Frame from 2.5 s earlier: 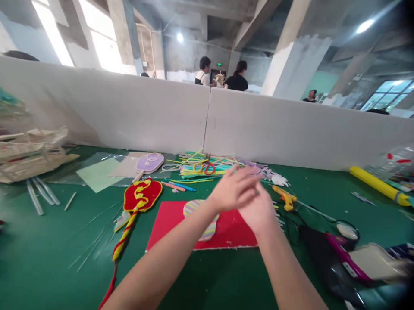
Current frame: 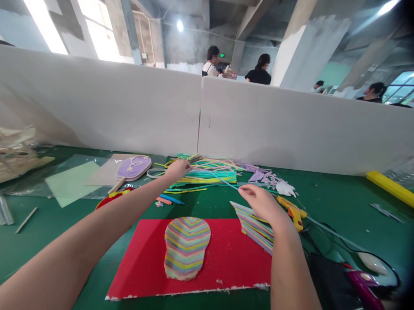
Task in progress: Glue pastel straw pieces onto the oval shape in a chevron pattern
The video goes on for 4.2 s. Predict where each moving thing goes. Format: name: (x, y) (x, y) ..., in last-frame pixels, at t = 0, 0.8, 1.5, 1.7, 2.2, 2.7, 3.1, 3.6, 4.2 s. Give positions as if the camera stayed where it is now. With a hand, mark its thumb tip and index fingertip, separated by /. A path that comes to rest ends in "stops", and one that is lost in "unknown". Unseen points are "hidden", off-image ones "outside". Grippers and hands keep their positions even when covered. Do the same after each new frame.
pink pipe cleaner: hidden (208, 205) (203, 214) (204, 215) (203, 213) (203, 213) (201, 211) (197, 213) (197, 212)
pale lilac pipe cleaner: hidden hidden hidden hidden hidden (206, 166) (222, 147) (171, 226) (220, 185)
light blue pipe cleaner: (224, 182) (216, 180) (231, 188) stops
left hand: (189, 169)/(190, 170) (179, 214)/(181, 217) (170, 215)/(172, 216) (170, 215)/(172, 216) (168, 212)/(170, 215) (169, 212)/(170, 215) (168, 211)/(169, 213) (170, 214)/(174, 203) (173, 224)/(172, 220)
right hand: (240, 190)/(238, 191) (229, 186)/(225, 185) (236, 169)/(238, 169) (239, 167)/(239, 168) (232, 169)/(232, 169) (223, 164)/(223, 166) (243, 143)/(244, 145) (212, 217)/(213, 220) (221, 217)/(223, 223)

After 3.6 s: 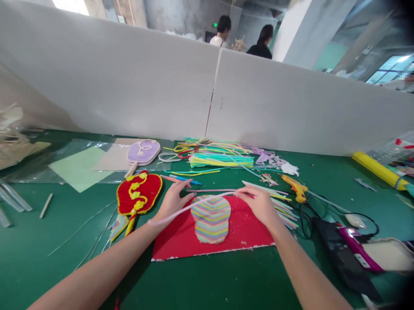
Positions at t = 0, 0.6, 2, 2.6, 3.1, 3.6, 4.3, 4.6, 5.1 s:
pale lilac pipe cleaner: (197, 201) (239, 164) (222, 151) (224, 151) (229, 157) (219, 165) (217, 170) stops
left hand: (193, 192)/(194, 182) (197, 200)/(195, 197) (204, 202)/(205, 196) (199, 195)/(204, 196) (200, 195)/(204, 200) (199, 195)/(203, 201) (204, 199)/(207, 196) (203, 198)/(207, 197) (201, 197)/(207, 197)
right hand: (236, 191)/(235, 194) (243, 191)/(243, 196) (200, 183)/(201, 186) (200, 185)/(201, 187) (199, 191)/(200, 191) (201, 196)/(205, 194) (201, 195)/(205, 194) (199, 195)/(203, 194) (210, 184)/(204, 177)

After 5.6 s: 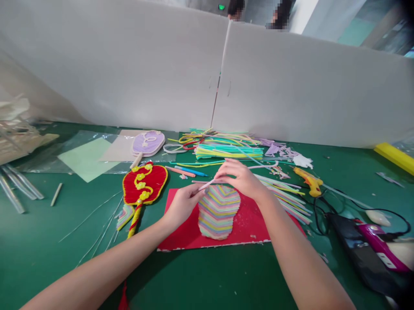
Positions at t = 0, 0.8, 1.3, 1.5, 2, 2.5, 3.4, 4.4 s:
pastel chevron-striped oval: (218, 212) (219, 214) (219, 214) (219, 214) (219, 213) (217, 206) (212, 198) (212, 196)
pale lilac pipe cleaner: (228, 170) (235, 168) (238, 167) (238, 167) (233, 180) (233, 179) (232, 177) (234, 183)
left hand: (208, 190)/(213, 188) (210, 195)/(214, 191) (210, 195)/(213, 195) (210, 192)/(215, 192) (208, 190)/(215, 186) (202, 185)/(206, 176) (197, 178)/(199, 171) (196, 177)/(196, 170)
right hand: (216, 180)/(215, 181) (215, 182)/(213, 182) (212, 181)/(211, 184) (212, 182)/(211, 184) (215, 182)/(211, 185) (221, 181)/(213, 179) (235, 180)/(229, 176) (231, 178)/(228, 174)

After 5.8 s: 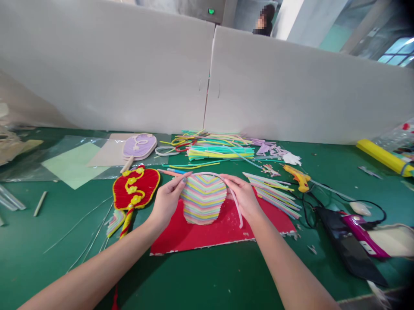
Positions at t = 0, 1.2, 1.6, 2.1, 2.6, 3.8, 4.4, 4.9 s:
pale lilac pipe cleaner: (228, 184) (222, 180) stops
left hand: (188, 179)/(190, 173) (183, 178)/(184, 171) (183, 178)/(184, 171) (183, 178)/(184, 172) (183, 178)/(185, 172) (181, 177)/(182, 171) (174, 174)/(187, 173) (183, 178)/(188, 176)

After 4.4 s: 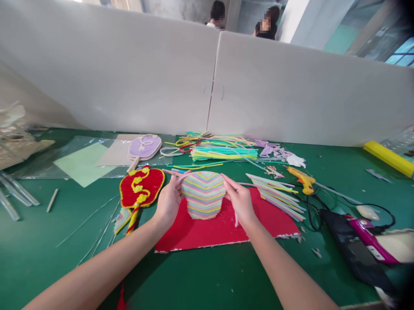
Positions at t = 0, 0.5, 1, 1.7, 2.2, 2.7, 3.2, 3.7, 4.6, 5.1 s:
pastel chevron-striped oval: (204, 195) (206, 195) (207, 196) (206, 206) (205, 207) (201, 220) stops
pink pipe cleaner: hidden hidden hidden (226, 184) (226, 184) (226, 184) (226, 184) (247, 164) (264, 149) (199, 172)
pale lilac pipe cleaner: (224, 179) (225, 178) (225, 179) (235, 189) (273, 170) (249, 188) (235, 180) stops
left hand: (179, 173)/(191, 173) (187, 178)/(192, 176) (187, 178)/(191, 175) (193, 188)/(193, 185) (195, 194)/(194, 185) (194, 202)/(191, 192) (193, 203)/(191, 199) (192, 203)/(191, 199) (193, 205)/(192, 198) (192, 203)/(190, 191)
right hand: (226, 183)/(222, 175) (227, 181)/(225, 172) (227, 182)/(225, 173) (238, 187)/(234, 180) (269, 181)/(264, 174) (261, 193)/(258, 193) (247, 183)/(245, 185) (257, 168)/(255, 168) (269, 157)/(268, 158) (236, 160)/(235, 162)

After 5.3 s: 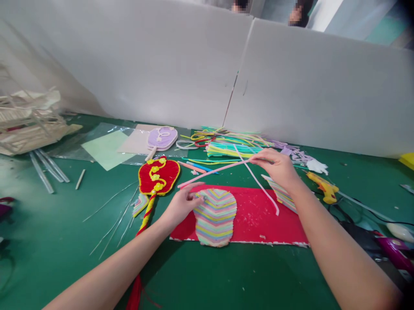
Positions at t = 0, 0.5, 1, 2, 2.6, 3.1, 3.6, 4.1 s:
pastel chevron-striped oval: (215, 217) (215, 218) (216, 219) (214, 210) (212, 208) stops
pink pipe cleaner: (221, 168) (224, 172) (227, 172) (230, 183) stops
left hand: (208, 198)/(205, 184) (206, 193)/(209, 190) (207, 196)/(211, 191) (199, 186)/(202, 179) (196, 184)/(200, 178) stops
right hand: (252, 161)/(250, 162) (250, 160)/(248, 160) (250, 165)/(248, 166) (255, 187)/(253, 187) (255, 194)/(252, 194) (246, 200)/(249, 204) (236, 206)/(238, 212) (232, 210)/(234, 215)

